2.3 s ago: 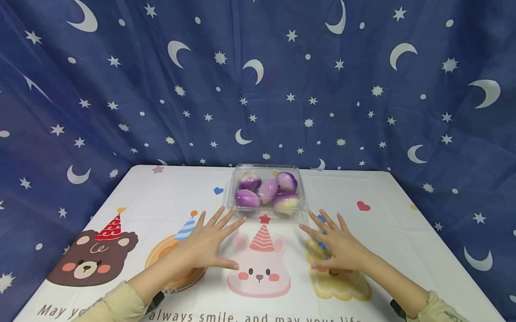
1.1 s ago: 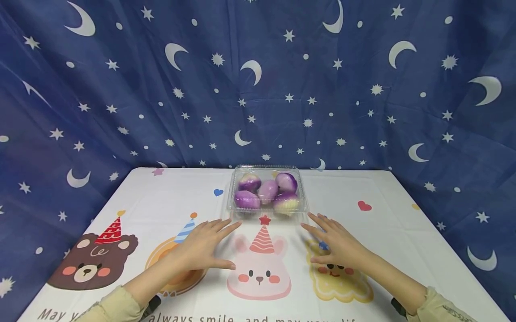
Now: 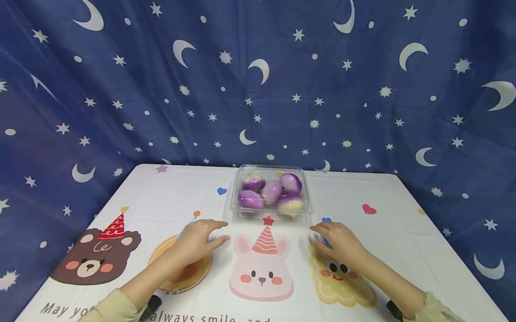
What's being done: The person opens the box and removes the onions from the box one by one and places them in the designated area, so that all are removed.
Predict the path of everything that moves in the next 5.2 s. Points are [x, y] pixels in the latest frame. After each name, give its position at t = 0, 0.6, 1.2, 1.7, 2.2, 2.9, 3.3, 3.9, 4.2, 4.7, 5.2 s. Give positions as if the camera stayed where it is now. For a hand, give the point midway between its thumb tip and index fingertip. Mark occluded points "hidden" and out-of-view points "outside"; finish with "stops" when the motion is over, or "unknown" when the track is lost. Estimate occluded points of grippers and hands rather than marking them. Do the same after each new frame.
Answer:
left hand: [227, 231] [221, 212] [224, 200] [227, 197] [228, 201] [230, 204] stops
right hand: [310, 234] [298, 218] [280, 208] [257, 200] [242, 199] [233, 204] [233, 206] [234, 204] [239, 202] [238, 204] [244, 204]

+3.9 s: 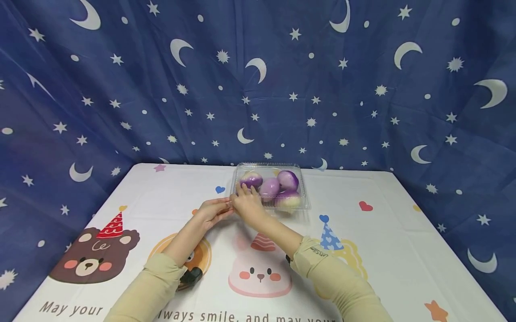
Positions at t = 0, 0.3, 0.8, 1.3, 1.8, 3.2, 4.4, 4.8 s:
left hand: [230, 202] [231, 202] [230, 203] [230, 205] [229, 205] [229, 205] [260, 214] [281, 213]
right hand: [232, 202] [237, 200] [236, 202] [242, 202] [257, 199] [304, 211] stops

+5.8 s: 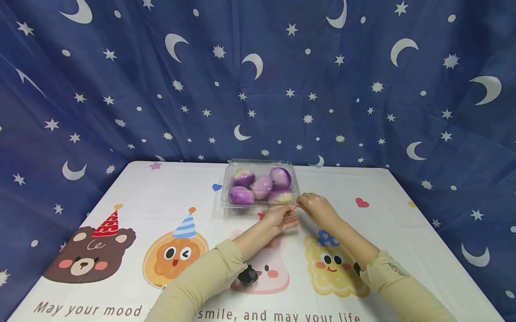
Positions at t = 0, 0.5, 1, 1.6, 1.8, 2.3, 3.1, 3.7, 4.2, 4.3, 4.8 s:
clear plastic clamshell box: [261, 185] [262, 183] [265, 184] [266, 184] [266, 184] [266, 183] [267, 183] [272, 184] [275, 187] [275, 187] [274, 199]
left hand: [293, 207] [293, 207] [294, 209] [257, 208] [245, 203] [231, 191] [233, 195] [236, 206] [238, 215] [238, 215] [238, 223]
right hand: [297, 206] [300, 197] [304, 182] [303, 178] [304, 176] [306, 168] [308, 163] [314, 153] [312, 161] [311, 161] [307, 173]

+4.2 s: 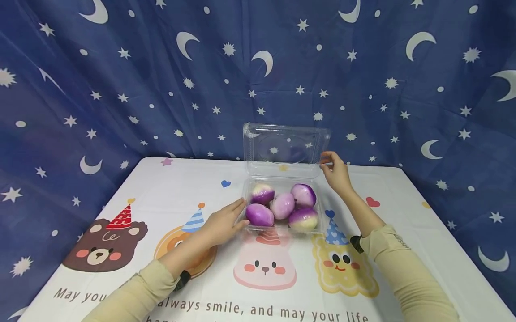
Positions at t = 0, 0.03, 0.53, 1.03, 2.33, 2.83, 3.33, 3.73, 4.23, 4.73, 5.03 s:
clear plastic clamshell box: [283, 184] [283, 184] [282, 196] [284, 200] stops
right hand: [321, 158] [321, 159] [316, 171] [316, 180] [315, 183] [308, 193] [306, 198] [307, 198] [309, 194] [311, 189] [314, 187]

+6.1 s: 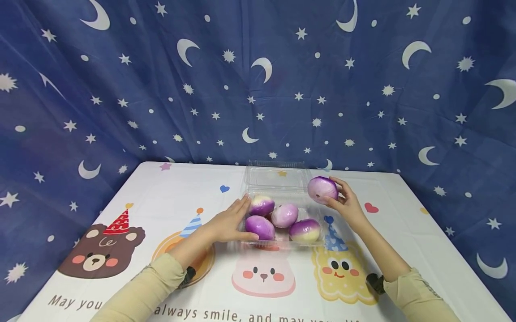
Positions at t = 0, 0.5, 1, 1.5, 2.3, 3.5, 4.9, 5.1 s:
purple and white onion: [322, 190] [333, 190] [336, 189] [334, 188] [328, 189] stops
right hand: [326, 187] [333, 188] [337, 185] [335, 186] [328, 187] [330, 187] [322, 183] [316, 188]

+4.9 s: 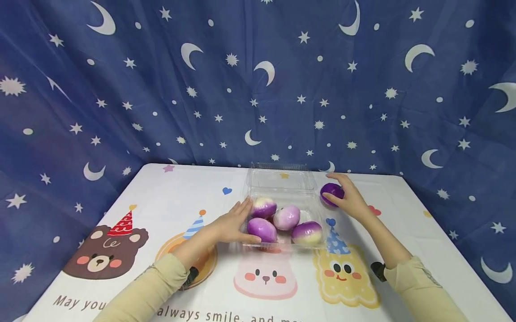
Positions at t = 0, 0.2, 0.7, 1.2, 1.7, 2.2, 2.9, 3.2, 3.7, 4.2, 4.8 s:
purple and cream onion: [306, 233] [306, 233] [306, 233] [306, 233] [306, 233] [307, 235] [307, 233] [307, 233] [309, 231] [311, 228] [312, 220]
right hand: [324, 185] [319, 191] [310, 205] [307, 218] [309, 227] [307, 229] [304, 232] [304, 233] [306, 230] [307, 224] [311, 217]

